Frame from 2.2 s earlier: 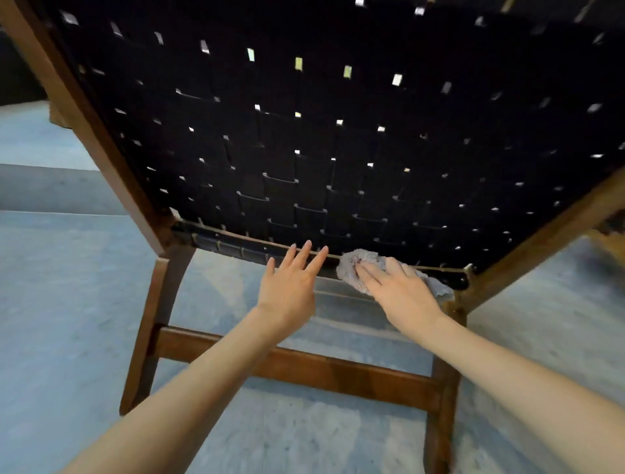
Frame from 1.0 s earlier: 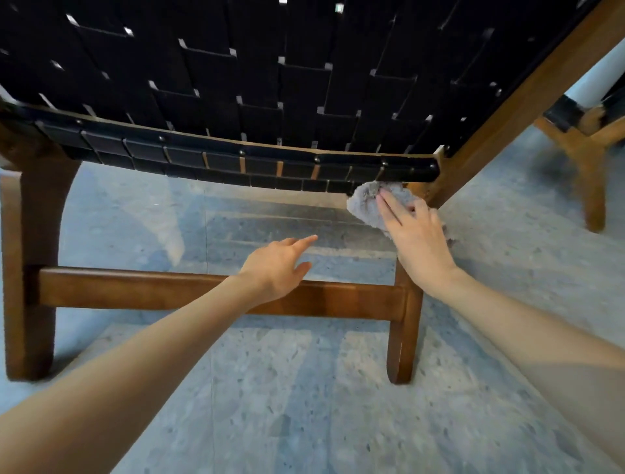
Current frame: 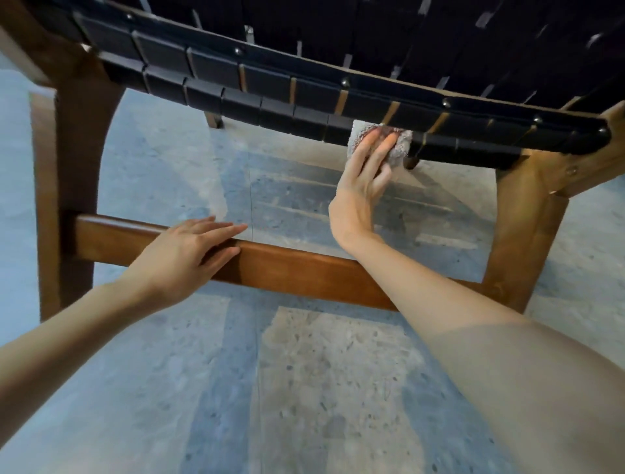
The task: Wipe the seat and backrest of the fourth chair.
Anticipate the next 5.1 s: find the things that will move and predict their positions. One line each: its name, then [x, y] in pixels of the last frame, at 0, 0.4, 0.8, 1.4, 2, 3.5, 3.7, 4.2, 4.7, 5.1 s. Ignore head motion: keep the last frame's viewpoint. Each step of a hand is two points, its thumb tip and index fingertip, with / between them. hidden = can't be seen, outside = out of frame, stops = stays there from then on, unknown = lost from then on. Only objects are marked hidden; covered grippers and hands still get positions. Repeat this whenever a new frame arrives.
gray cleaning cloth: [379, 145] [190, 119] [154, 111] [343, 163] [479, 191] [412, 287] [413, 299] [402, 298] [274, 276] [161, 261]
left hand: [242, 249]/[244, 226] [162, 247]/[178, 215] [140, 237]/[162, 203] [205, 236]/[217, 215] [317, 248]/[323, 246] [363, 240]/[357, 223] [361, 265]/[377, 248] [388, 296]/[398, 260] [258, 268]/[256, 233] [152, 246]/[144, 215]
right hand: [358, 196]/[376, 138] [240, 170]/[199, 110] [164, 120]/[132, 96] [364, 165]/[333, 153] [497, 199]/[478, 178] [480, 260]/[469, 259] [485, 274]/[468, 255] [428, 305]/[432, 262] [296, 289]/[302, 240] [174, 260]/[166, 206]

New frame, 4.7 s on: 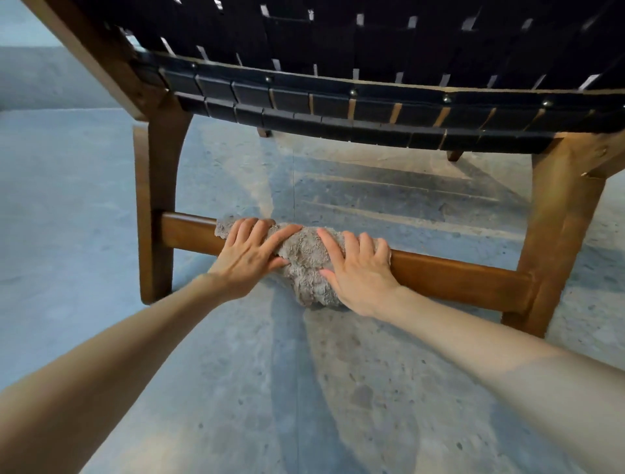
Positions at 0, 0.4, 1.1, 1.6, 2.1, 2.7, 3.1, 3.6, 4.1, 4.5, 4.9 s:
gray cleaning cloth: [306, 261] [218, 247] [360, 269] [437, 278] [431, 278] [405, 273] [364, 267] [284, 251] [214, 241] [207, 236] [209, 231]
left hand: [291, 253]/[291, 225] [211, 236]/[206, 212] [338, 257]/[334, 233] [415, 296]/[424, 240] [389, 296]/[416, 240] [363, 289]/[388, 237] [337, 273]/[345, 230] [250, 262]/[260, 216] [193, 259]/[199, 212] [173, 247]/[195, 208] [164, 222]/[177, 215]
right hand: [325, 273]/[330, 230] [227, 246]/[221, 204] [389, 274]/[383, 234] [482, 322]/[476, 244] [480, 323]/[472, 240] [454, 315]/[444, 238] [410, 304]/[400, 233] [325, 289]/[315, 226] [221, 258]/[228, 209] [238, 255]/[218, 205] [252, 211]/[228, 192]

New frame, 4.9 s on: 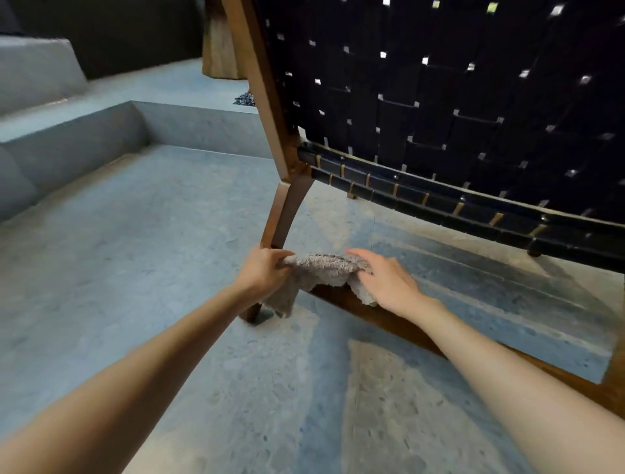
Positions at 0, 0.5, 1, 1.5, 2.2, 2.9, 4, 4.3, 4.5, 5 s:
gray cleaning cloth: [320, 274] [284, 199] outside [264, 98] [296, 188] [300, 194] [326, 235] [483, 300] [594, 337] [581, 358]
left hand: [291, 259]/[298, 255] [252, 226]/[278, 188] [211, 4]/outside [181, 62]/outside [269, 135]/[255, 65] [264, 171]/[265, 107] [293, 222]/[306, 176] [393, 266]/[411, 240] [445, 308]/[455, 290] [445, 320]/[443, 310]
right hand: [359, 267]/[342, 247] [281, 197]/[290, 162] outside [264, 105]/[268, 71] [305, 183]/[315, 166] [300, 194]/[309, 175] [347, 238]/[323, 207] [513, 316]/[465, 292] [594, 349]/[549, 319] [584, 354]/[588, 349]

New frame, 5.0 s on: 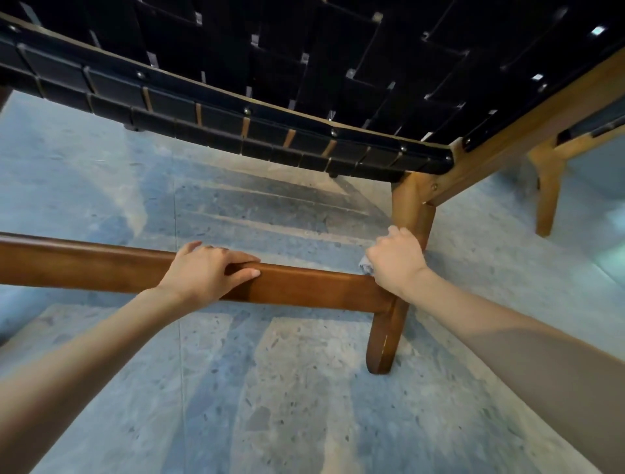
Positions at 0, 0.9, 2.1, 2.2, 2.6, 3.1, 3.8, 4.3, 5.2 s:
gray cleaning cloth: [371, 262] [335, 180] [4, 116] [18, 123] [150, 157] [317, 195] [305, 237] outside hidden
left hand: [261, 267]/[260, 254] [156, 260]/[179, 249] [30, 245]/[78, 225] [34, 246]/[78, 226] [62, 238]/[78, 237] [96, 233]/[104, 229] [85, 262]/[97, 239] outside unknown
right hand: [373, 258]/[375, 252] [340, 187]/[357, 170] [23, 138]/[18, 90] [49, 149]/[27, 103] [179, 155]/[164, 147] [340, 187]/[332, 179] [328, 240]/[300, 211] [7, 229]/outside unknown

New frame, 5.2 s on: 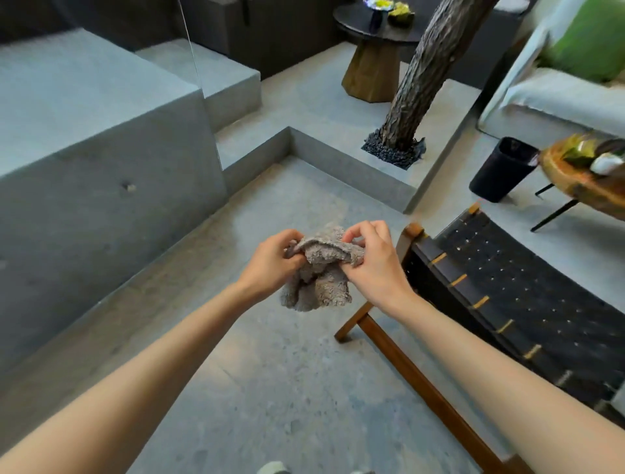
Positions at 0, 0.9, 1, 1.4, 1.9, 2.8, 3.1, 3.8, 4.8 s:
gray cleaning cloth: [320, 271] outside outside hidden outside outside outside outside outside
left hand: [302, 258]/[309, 249] outside unknown

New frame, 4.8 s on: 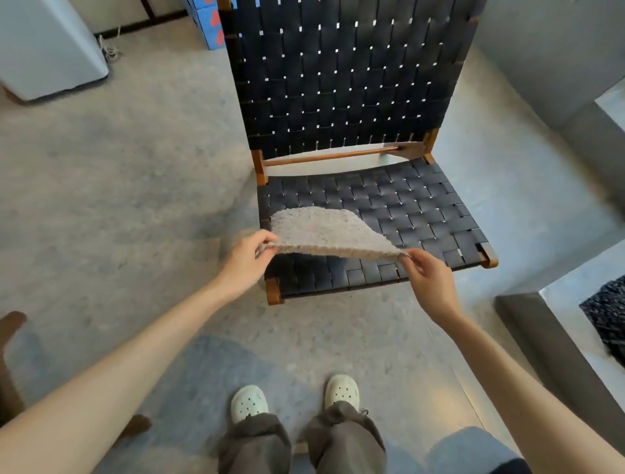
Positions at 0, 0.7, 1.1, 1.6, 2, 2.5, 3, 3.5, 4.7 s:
gray cleaning cloth: [327, 235] [317, 258] [314, 261] [317, 273] [321, 310] [313, 296] [309, 278] [334, 273] [376, 266]
left hand: [277, 244]/[281, 240] [307, 244]/[306, 229] [315, 270]/[317, 246] [309, 285]/[308, 275] [311, 321]/[316, 315] [297, 290]/[294, 286] [303, 285]/[298, 270] [330, 277]/[328, 260] [371, 272]/[377, 255]
right hand: [402, 255]/[396, 260] [338, 244]/[336, 234] [327, 259]/[324, 243] [336, 283]/[341, 280] [344, 318]/[348, 308] [330, 289]/[328, 285] [309, 284]/[311, 269] [338, 275]/[341, 264] [377, 268]/[386, 254]

